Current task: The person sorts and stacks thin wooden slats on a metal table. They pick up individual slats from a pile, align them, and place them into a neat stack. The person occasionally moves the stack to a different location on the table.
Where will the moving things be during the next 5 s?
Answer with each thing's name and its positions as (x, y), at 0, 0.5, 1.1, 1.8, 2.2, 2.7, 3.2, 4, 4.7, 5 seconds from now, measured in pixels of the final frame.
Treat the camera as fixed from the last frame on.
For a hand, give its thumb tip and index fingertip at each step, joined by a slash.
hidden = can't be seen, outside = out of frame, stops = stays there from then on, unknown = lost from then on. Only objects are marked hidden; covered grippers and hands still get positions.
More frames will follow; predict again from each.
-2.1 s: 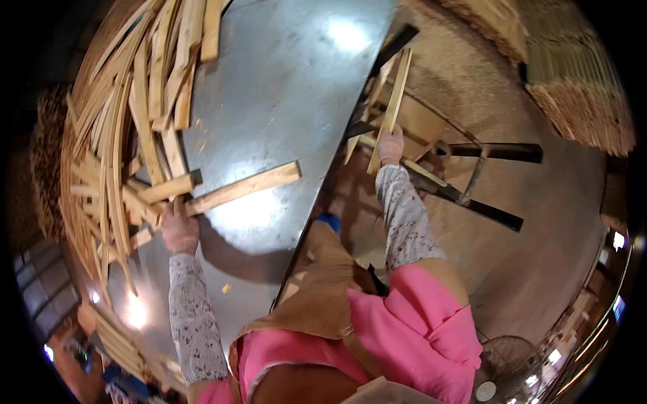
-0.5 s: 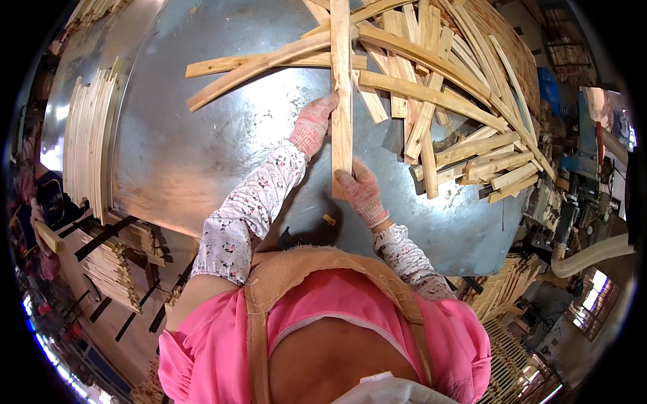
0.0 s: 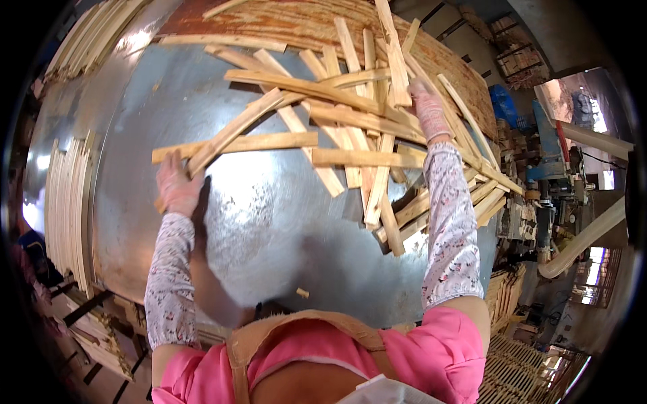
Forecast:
pale wooden slat: (392, 50) (391, 32) (391, 32) (391, 32) (391, 32) (391, 32) (391, 32) hidden hidden hidden
thin wooden slat: (231, 131) (231, 132) (189, 146) (211, 143) (206, 147) (211, 139) (218, 129) (210, 139) (213, 150) (175, 143)
knotty wooden slat: (248, 142) (248, 142) (186, 180) (180, 177) stops
thin wooden slat: (303, 89) (303, 89) (232, 85) (195, 122) stops
thin wooden slat: (339, 81) (339, 81) (339, 81) (318, 86) (364, 39) (367, 17) hidden hidden hidden hidden
bunch of loose wooden slats: (354, 121) (354, 121) (354, 121) (354, 121) (354, 121) (352, 119) (295, 139) (295, 139) (300, 134) (270, 154)
left hand: (199, 171)/(180, 153) (209, 199)/(196, 188) (210, 184)/(218, 185) (255, 201)/(233, 176) (235, 209)/(210, 185) (226, 214)/(207, 187) (215, 215)/(197, 192) (227, 207)/(208, 185) (235, 227)/(212, 205) (197, 226)/(177, 207)
right hand: (410, 97)/(409, 86) (343, 168)/(349, 152) (298, 110)/(294, 91) (272, 108)/(270, 118) (364, 68)/(367, 72) (373, 81)/(386, 79) (438, 107)/(454, 109) (393, 172)/(405, 152) (322, 115)/(337, 102) (277, 146)/(290, 117)

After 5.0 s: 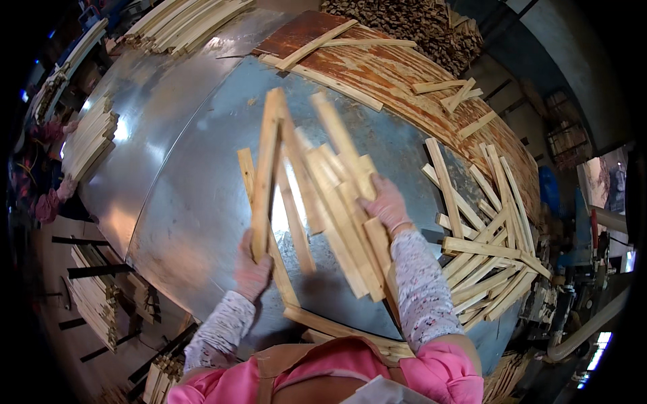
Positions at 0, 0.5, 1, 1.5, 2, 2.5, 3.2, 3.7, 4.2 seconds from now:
thin wooden slat: (266, 167) (289, 49) (423, 104) (463, 101) (463, 101) (463, 101) hidden hidden hidden
bunch of loose wooden slats: (344, 202) (309, 221) (324, 236) (317, 227) (315, 217) (312, 216) (329, 248) stops
long wooden slat: (323, 83) (323, 83) (323, 83) (334, 92) (366, 138) (378, 115) (224, 218) (246, 236) (248, 231)
long wooden slat: (315, 44) (315, 44) (330, 59) (344, 73) (387, 133) (392, 105) (246, 212) (269, 235) (271, 235)
left hand: (267, 253)/(249, 227) (280, 72)/(277, 63) (394, 116)/(391, 108) (292, 84)/(301, 70) (319, 125)/(332, 110) (338, 111)/(341, 96) (219, 247)/(220, 244) (252, 273)/(253, 269) (255, 269)/(252, 258)
right hand: (360, 199)/(375, 175) (338, 225)/(351, 199) (337, 229)/(350, 200) (336, 228)/(348, 201) (334, 222)/(348, 198) (332, 223)/(346, 196) (402, 247)/(417, 240) (468, 200)/(479, 195) (457, 272)/(463, 273)

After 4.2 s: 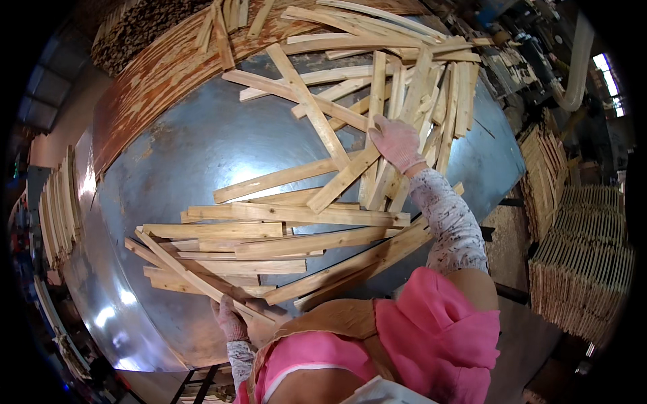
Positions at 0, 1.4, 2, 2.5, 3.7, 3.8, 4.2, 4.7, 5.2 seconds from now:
long wooden slat: (197, 278) (202, 273) (208, 276) (234, 297) (180, 313) (182, 313) (179, 318) (173, 324) (175, 326)
long wooden slat: (197, 271) (207, 267) (212, 271) (238, 292) (181, 305) (183, 305) (184, 312) (178, 318) (180, 322)
thin wooden slat: (374, 116) (346, 250) (486, 238) (449, 241) hidden hidden hidden hidden hidden
long yellowish wooden slat: hidden hidden hidden hidden (214, 333) (214, 333) (214, 333) (214, 333) (166, 340)
knotty wooden slat: hidden hidden hidden hidden (191, 286) (199, 289) (212, 279) (183, 285) (183, 285)
brownish wooden slat: hidden hidden hidden hidden (181, 298) (186, 300) (206, 297) (160, 290) (160, 290)
left hand: (223, 296)/(217, 289) (228, 283)/(223, 275) (221, 274)/(228, 273) (252, 308)/(255, 298) (207, 319)/(205, 309) (208, 319)/(209, 310) (216, 334)/(210, 327) (213, 333)/(192, 336) (171, 333)/(170, 325)
right hand: (367, 133)/(378, 126) (356, 297)/(356, 286) (461, 249)/(459, 249) (424, 280)/(422, 276) (164, 293)/(172, 278) (175, 297)/(183, 281) (202, 295)/(202, 279) (195, 331)/(187, 313) (188, 345)/(178, 328)

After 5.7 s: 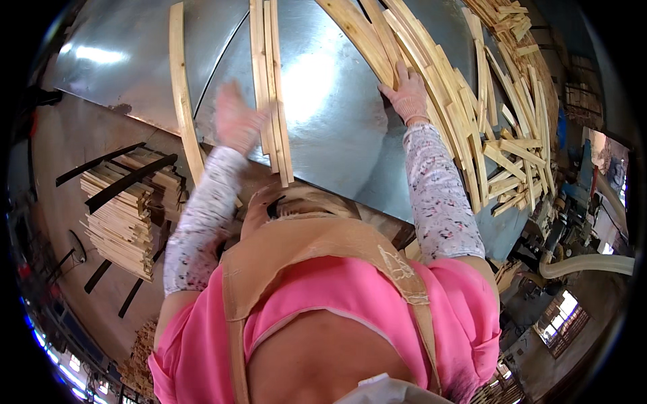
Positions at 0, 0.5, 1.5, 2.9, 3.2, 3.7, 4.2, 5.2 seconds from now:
long wooden slat: (261, 81) (273, 41) (262, 64) hidden hidden hidden hidden hidden
long wooden slat: (275, 86) (286, 40) (275, 73) hidden hidden hidden hidden hidden
knotty wooden slat: (364, 42) (359, 69) (207, 59) hidden hidden hidden hidden hidden
pair of wooden slats: hidden hidden hidden (454, 142) (403, 95) (288, 82) (283, 70) (277, 99)
left hand: (268, 105)/(232, 82) (296, 104)/(275, 74) (215, 82)/(208, 72) (440, 164)/(431, 151) (401, 103)/(398, 104) (294, 139)/(285, 103) (277, 143)/(279, 111) (347, 151)/(331, 125)
right hand: (382, 85)/(400, 63) (365, 101)/(351, 101) (277, 132)/(289, 128) (450, 169)/(447, 160) (411, 110)/(402, 111) (351, 109)/(360, 100) (439, 123)/(457, 107) (353, 130)/(360, 112)

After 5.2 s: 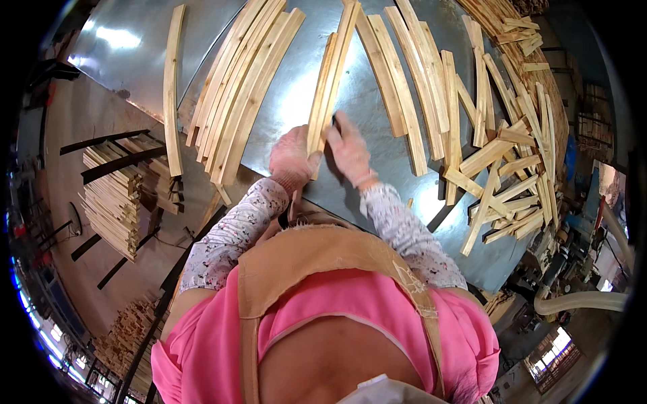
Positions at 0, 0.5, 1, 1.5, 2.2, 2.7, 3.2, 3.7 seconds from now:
pair of wooden slats: (255, 96) (255, 96) (279, 68) (282, 96) (269, 96) (301, 109) hidden hidden
knotty wooden slat: (332, 81) (331, 96) (256, 81) (246, 97) (194, 132) (421, 126) (429, 296) hidden
thin wooden slat: (321, 91) (338, 95) (286, 60) (291, 88) (280, 92) hidden hidden hidden
thin wooden slat: hidden hidden hidden hidden hidden hidden (451, 152) (444, 167)
left hand: (317, 154)/(303, 127) (310, 202)/(303, 190) (252, 184)/(237, 171) (251, 194)/(232, 181) (226, 190)/(228, 172) (351, 219)/(352, 183) (462, 173)/(464, 147) (468, 189)/(467, 176)
right hand: (321, 132)/(334, 115) (328, 99)/(346, 87) (259, 104)/(295, 81) (273, 96)/(304, 77) (271, 89)/(284, 78) (393, 166)/(385, 159) (431, 295)/(426, 295) (427, 266)/(426, 264)

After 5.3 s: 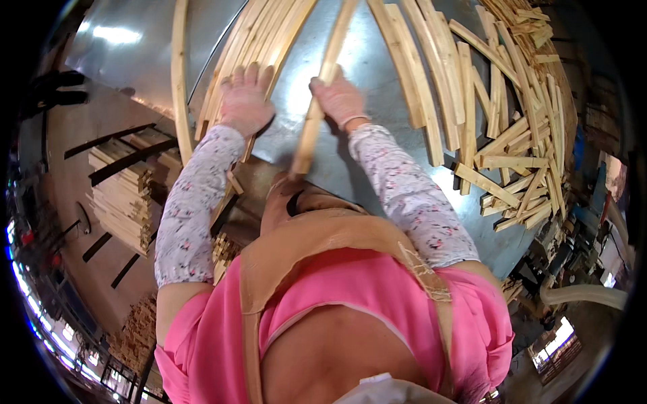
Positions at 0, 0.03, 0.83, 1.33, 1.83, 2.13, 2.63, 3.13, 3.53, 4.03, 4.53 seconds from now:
thin wooden slat: (323, 86) (316, 79) (278, 76) (278, 76) (278, 76) hidden hidden hidden hidden hidden hidden
pair of wooden slats: hidden hidden (400, 64) (380, 66) (368, 87) (326, 67) (304, 64) (308, 78) hidden hidden hidden
thin wooden slat: hidden hidden (437, 74) (432, 53) (393, 82) (345, 70) (311, 68) (312, 81) hidden hidden hidden
pale wooden slat: hidden hidden (454, 69) (450, 56) (409, 71) (381, 71) (317, 71) (317, 85) hidden hidden hidden
small bunch of wooden slats: hidden hidden hidden hidden (467, 95) (467, 95) (467, 95) (462, 83) (421, 116) (414, 115) (331, 105)
left hand: (276, 104)/(269, 68) (276, 100)/(270, 66) (402, 95)/(388, 80) (373, 86)/(374, 85) (356, 99)/(365, 106) (311, 128)/(297, 115) (297, 136)/(284, 110) (384, 136)/(373, 114) (414, 122)/(405, 115) (319, 117)/(311, 90) (217, 66)/(200, 58)
right hand: (311, 83)/(333, 73) (305, 82)/(328, 70) (386, 145)/(401, 126) (437, 99)/(458, 81) (404, 97)/(409, 94) (325, 143)/(332, 131) (329, 123)/(334, 116) (448, 126)/(472, 119) (421, 115)/(409, 116) (410, 111)/(404, 110) (378, 61)/(387, 41)

